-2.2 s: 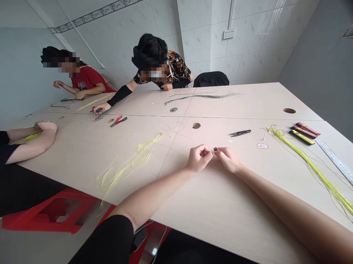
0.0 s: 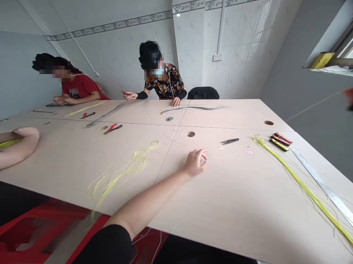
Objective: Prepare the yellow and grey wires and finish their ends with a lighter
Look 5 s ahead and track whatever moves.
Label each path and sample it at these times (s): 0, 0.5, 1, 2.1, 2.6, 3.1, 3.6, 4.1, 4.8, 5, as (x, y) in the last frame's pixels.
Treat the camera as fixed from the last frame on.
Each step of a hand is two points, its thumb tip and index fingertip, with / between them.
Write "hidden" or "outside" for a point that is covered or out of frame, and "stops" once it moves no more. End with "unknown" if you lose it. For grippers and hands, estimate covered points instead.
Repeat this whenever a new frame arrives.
black and orange lighter: hidden hidden hidden (227, 153) (226, 146) (224, 156) (221, 159) (222, 153) stops
thin yellow wire: hidden hidden hidden hidden (202, 151) (211, 159) (211, 161) (212, 155) stops
left hand: (205, 161)/(208, 154) (209, 169)/(213, 167) (208, 170)/(211, 173) (154, 152)/(156, 154) (197, 149)/(197, 153) (208, 159)/(209, 163) (209, 161)/(210, 164) (212, 159)/(210, 158) (211, 158)/(211, 161) (211, 158)/(210, 161)

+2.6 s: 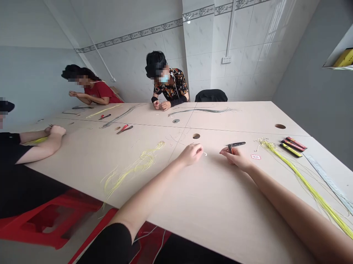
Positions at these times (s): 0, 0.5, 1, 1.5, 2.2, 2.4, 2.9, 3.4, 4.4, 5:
black and orange lighter: (230, 149) (228, 159) (225, 162) (225, 156) (226, 156) (226, 156) (226, 156) (226, 157) (219, 159) (219, 158)
thin yellow wire: (205, 153) (214, 161) (215, 163) (215, 158) (215, 157) (215, 157) (215, 157) (215, 158) (211, 154) (213, 155)
left hand: (200, 151)/(201, 154) (211, 162)/(212, 165) (212, 163)/(213, 166) (216, 161)/(213, 161) (215, 160)/(215, 164) (214, 160)/(214, 164) (215, 160)/(212, 164) (214, 160)/(212, 164) (211, 155)/(208, 160) (213, 157)/(210, 163)
right hand: (220, 152)/(221, 156) (218, 163)/(217, 164) (218, 165)/(217, 168) (217, 157)/(224, 162) (216, 156)/(217, 161) (215, 155)/(216, 160) (216, 155)/(217, 161) (218, 157)/(217, 160) (218, 152)/(219, 164) (217, 159)/(222, 166)

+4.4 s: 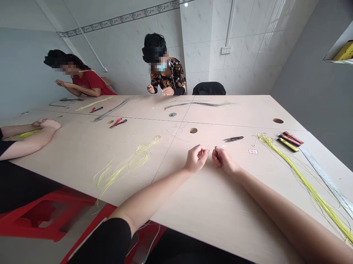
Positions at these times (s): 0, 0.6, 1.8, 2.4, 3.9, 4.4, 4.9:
black and orange lighter: (217, 154) (216, 153) (218, 154) (227, 151) hidden hidden hidden
left hand: (209, 150)/(206, 156) (211, 152)/(207, 158) (211, 153)/(208, 158) (210, 154)/(207, 159) (208, 157)/(211, 158) stops
right hand: (216, 147)/(217, 159) (214, 154)/(220, 162) (214, 152)/(219, 161) (213, 151)/(213, 155) unknown

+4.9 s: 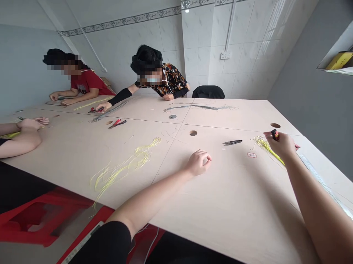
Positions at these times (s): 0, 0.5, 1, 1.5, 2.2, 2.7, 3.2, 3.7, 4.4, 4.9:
black and orange lighter: hidden (231, 156) (228, 158) (228, 158) (231, 155) (222, 160) (222, 159) (225, 156) stops
left hand: (208, 161)/(210, 163) (187, 149)/(191, 149) (163, 141)/(166, 142) (161, 143)/(167, 143) (205, 156)/(207, 158) (206, 159)/(210, 162) (210, 158)/(210, 160) (217, 162)/(213, 163) (213, 158)/(209, 165) (213, 156)/(209, 163)

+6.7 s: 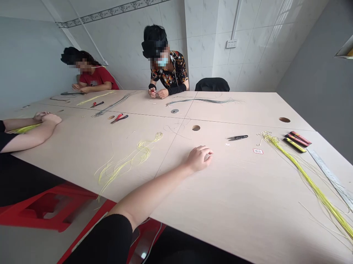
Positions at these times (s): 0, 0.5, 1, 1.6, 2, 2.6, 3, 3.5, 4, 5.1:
black and orange lighter: hidden (283, 140) (258, 148) (230, 157) stops
left hand: (209, 157)/(213, 156) (204, 153)/(205, 156) (183, 141)/(182, 141) (176, 137)/(164, 135) (176, 138)/(163, 135) (176, 138)/(167, 136) (170, 139)/(173, 138) (170, 139)/(172, 140) (172, 137)/(174, 138) (172, 136)/(174, 138)

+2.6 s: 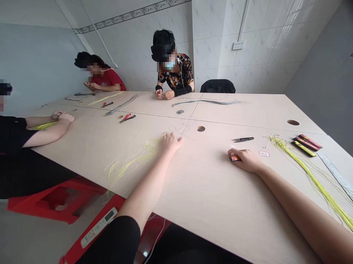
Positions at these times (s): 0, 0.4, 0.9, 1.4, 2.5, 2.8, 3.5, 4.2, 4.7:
left hand: (182, 138)/(173, 135) (176, 138)/(178, 138) (175, 139)/(178, 140) (178, 136)/(179, 137) (178, 136)/(179, 137) (177, 137)/(179, 139) (179, 138)/(181, 142) (218, 156)/(217, 158) (220, 157)/(218, 160)
right hand: (235, 158)/(230, 158) (234, 158)/(230, 158) (234, 158)/(230, 157) (235, 158)/(230, 158) (234, 158)/(230, 157) (234, 158)/(230, 157) (234, 159)/(230, 157) (225, 155)/(223, 158) (225, 160)/(223, 164)

